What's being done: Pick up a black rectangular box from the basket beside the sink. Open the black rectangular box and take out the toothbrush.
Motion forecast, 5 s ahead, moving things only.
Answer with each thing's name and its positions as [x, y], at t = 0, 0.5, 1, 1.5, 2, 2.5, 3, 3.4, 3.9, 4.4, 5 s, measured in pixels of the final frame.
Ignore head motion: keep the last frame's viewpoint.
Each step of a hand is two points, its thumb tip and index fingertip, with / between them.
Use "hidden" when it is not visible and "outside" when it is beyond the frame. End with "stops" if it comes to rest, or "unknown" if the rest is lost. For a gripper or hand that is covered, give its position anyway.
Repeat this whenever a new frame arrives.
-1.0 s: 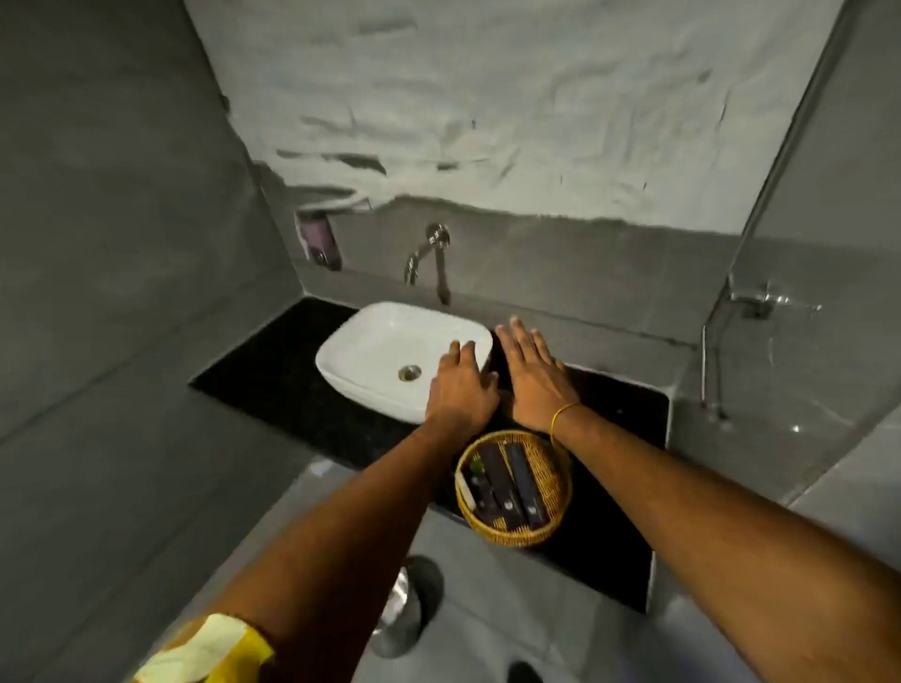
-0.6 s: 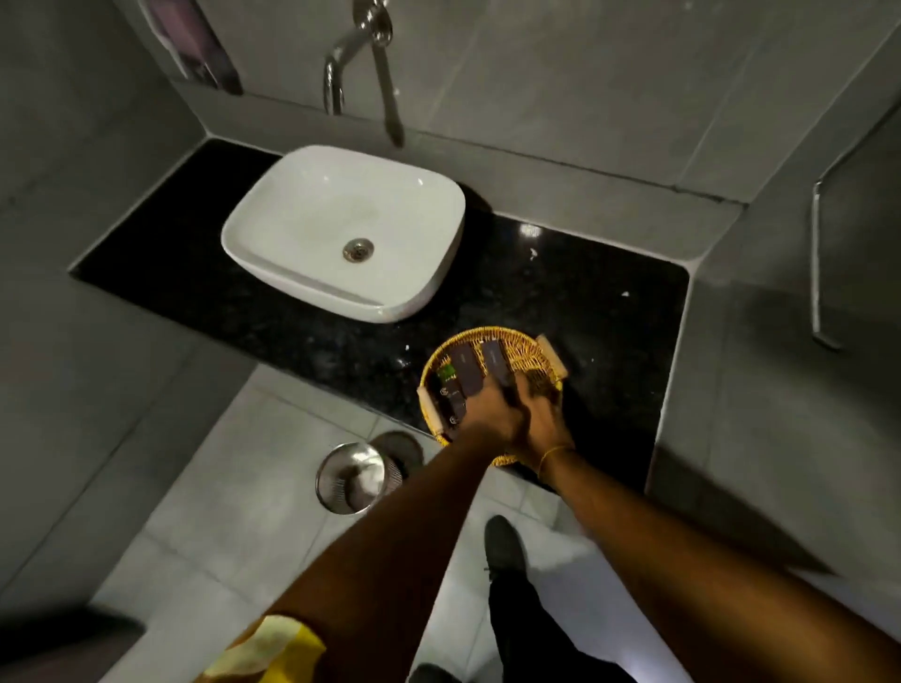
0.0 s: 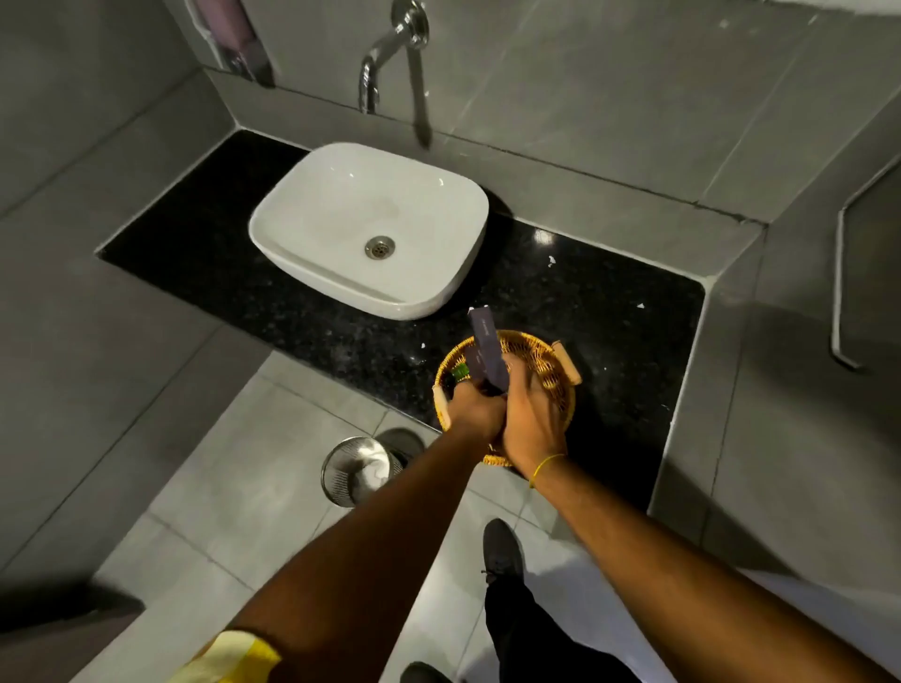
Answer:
black rectangular box: [490, 352] [296, 555] outside outside [233, 667] [249, 589] [233, 597] [238, 593] [242, 600] [209, 633] [336, 570]
white toothbrush: hidden hidden hidden hidden hidden hidden hidden hidden hidden [362, 624] [385, 572]
small toothpaste tube with red cap: hidden hidden hidden hidden hidden hidden hidden hidden [340, 680] [408, 614] [414, 548]
left hand: [512, 397]/[507, 390] [305, 615]/[306, 571] outside outside outside outside outside outside outside outside [306, 604]/[305, 615]
right hand: [497, 399]/[507, 352] [278, 452]/[286, 397] [220, 618]/[200, 623] [221, 660]/[195, 667] [310, 602]/[288, 597] [320, 634]/[290, 629] [327, 634]/[309, 610] [323, 646]/[300, 624] [334, 670]/[313, 648] [414, 614]/[405, 597] [424, 541]/[416, 536]

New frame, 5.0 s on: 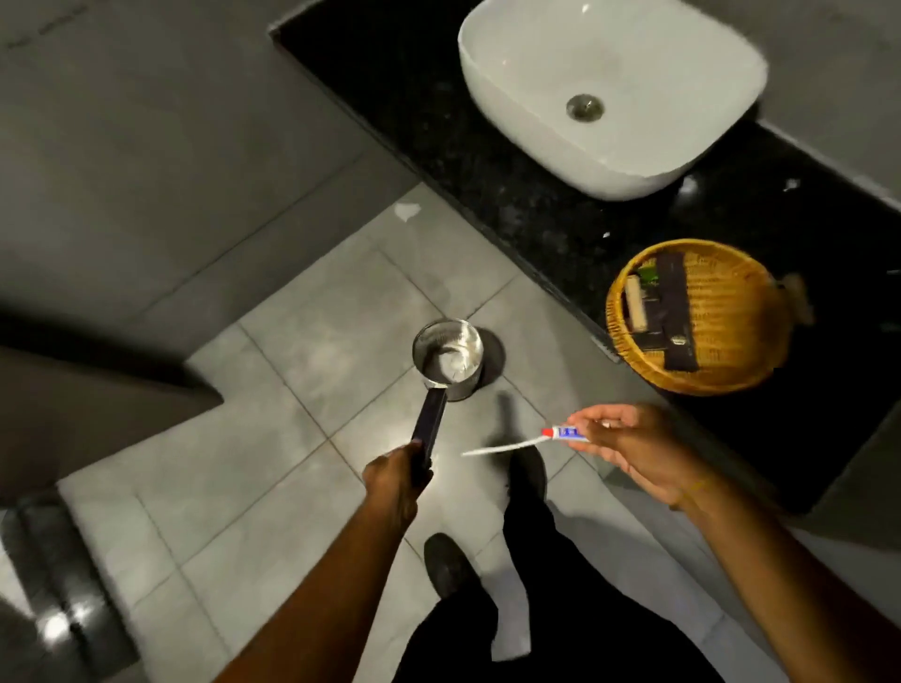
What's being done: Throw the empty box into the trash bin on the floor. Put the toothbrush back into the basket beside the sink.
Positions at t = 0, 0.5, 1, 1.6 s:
black rectangular box: [427, 430] [457, 360] stops
white toothbrush: [527, 444] [498, 440] [541, 374] [717, 310]
small toothpaste tube with red cap: [566, 432] [519, 428] [554, 359] [763, 305]
left hand: [425, 444]/[420, 454] [452, 390]/[451, 399] [523, 387]/[531, 387] [712, 317]/[717, 309]
right hand: [579, 429]/[571, 422] [527, 425]/[519, 419] [567, 352]/[560, 345] [775, 297]/[767, 286]

